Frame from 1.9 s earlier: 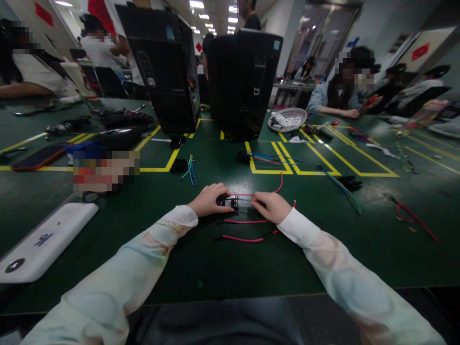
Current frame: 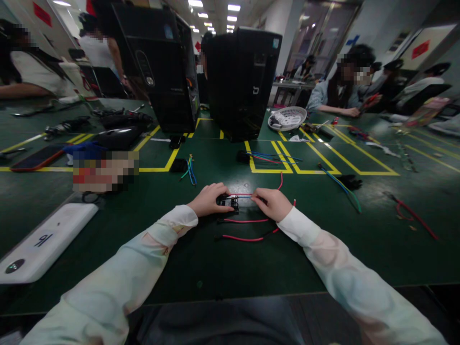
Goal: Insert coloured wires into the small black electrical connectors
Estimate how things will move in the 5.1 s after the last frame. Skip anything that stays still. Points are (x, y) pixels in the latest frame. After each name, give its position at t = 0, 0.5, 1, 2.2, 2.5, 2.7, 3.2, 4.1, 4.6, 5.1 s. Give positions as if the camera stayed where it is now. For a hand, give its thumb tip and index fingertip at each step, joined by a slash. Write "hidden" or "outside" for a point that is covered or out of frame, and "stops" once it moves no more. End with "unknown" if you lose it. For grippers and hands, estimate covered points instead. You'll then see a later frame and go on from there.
blue wire: (250, 197) (250, 198) (250, 198) (250, 197) (250, 198) (250, 198) (250, 198) (249, 208) (245, 219) (245, 217)
right hand: (253, 200)/(253, 203) (252, 200)/(253, 203) (253, 201)/(251, 203) (254, 199)/(253, 202) (254, 199)/(253, 201) (254, 199)/(253, 201) (254, 198)/(252, 200) (253, 208)/(254, 211) (248, 214)/(242, 215) (256, 197)/(249, 190)

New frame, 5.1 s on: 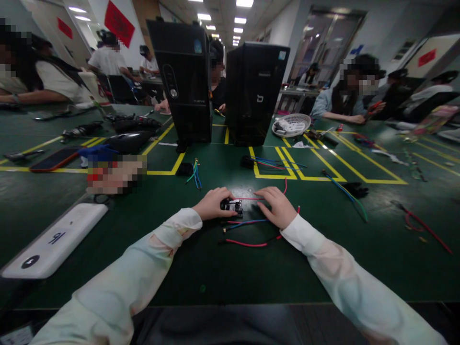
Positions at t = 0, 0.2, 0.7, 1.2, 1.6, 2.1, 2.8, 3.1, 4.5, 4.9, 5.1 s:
blue wire: (249, 222) (249, 222) (245, 232) stops
long red wire: (255, 222) (255, 222) (262, 238) stops
right hand: (260, 203)/(253, 195) (258, 208)/(253, 207) (247, 233)/(246, 231) (256, 205)/(252, 204) (258, 204)/(256, 206) (258, 202)/(257, 204) (257, 201)/(254, 202) stops

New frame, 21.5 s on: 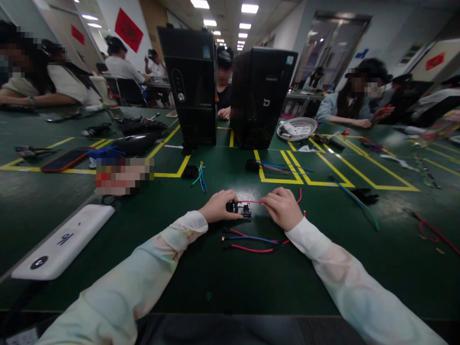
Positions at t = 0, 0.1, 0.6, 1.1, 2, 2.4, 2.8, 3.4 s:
blue wire: (251, 238) (251, 238) (251, 238) (251, 238) (249, 238) (251, 233) (255, 225) (248, 239)
long red wire: (270, 202) (269, 201) (269, 202) (268, 206) (276, 224) (276, 225) (272, 217) (264, 229)
long red wire: (270, 242) (270, 242) (270, 242) (270, 242) (269, 240) (269, 231) (270, 222) (262, 234)
short red wire: (249, 249) (249, 249) (249, 249) (249, 249) (249, 250) (250, 234) (253, 227) (246, 241)
left hand: (242, 218)/(236, 205) (242, 218)/(236, 205) (242, 218)/(236, 205) (242, 218)/(237, 205) (242, 215)/(238, 203) (240, 208)/(242, 194) (240, 206)/(237, 196) (239, 207)/(237, 196)
right hand: (262, 202)/(260, 203) (262, 202)/(260, 202) (262, 202)/(261, 203) (264, 207)/(261, 207) (254, 247)/(247, 230) (256, 234)/(248, 231) (259, 224)/(254, 225) (251, 238)/(251, 238)

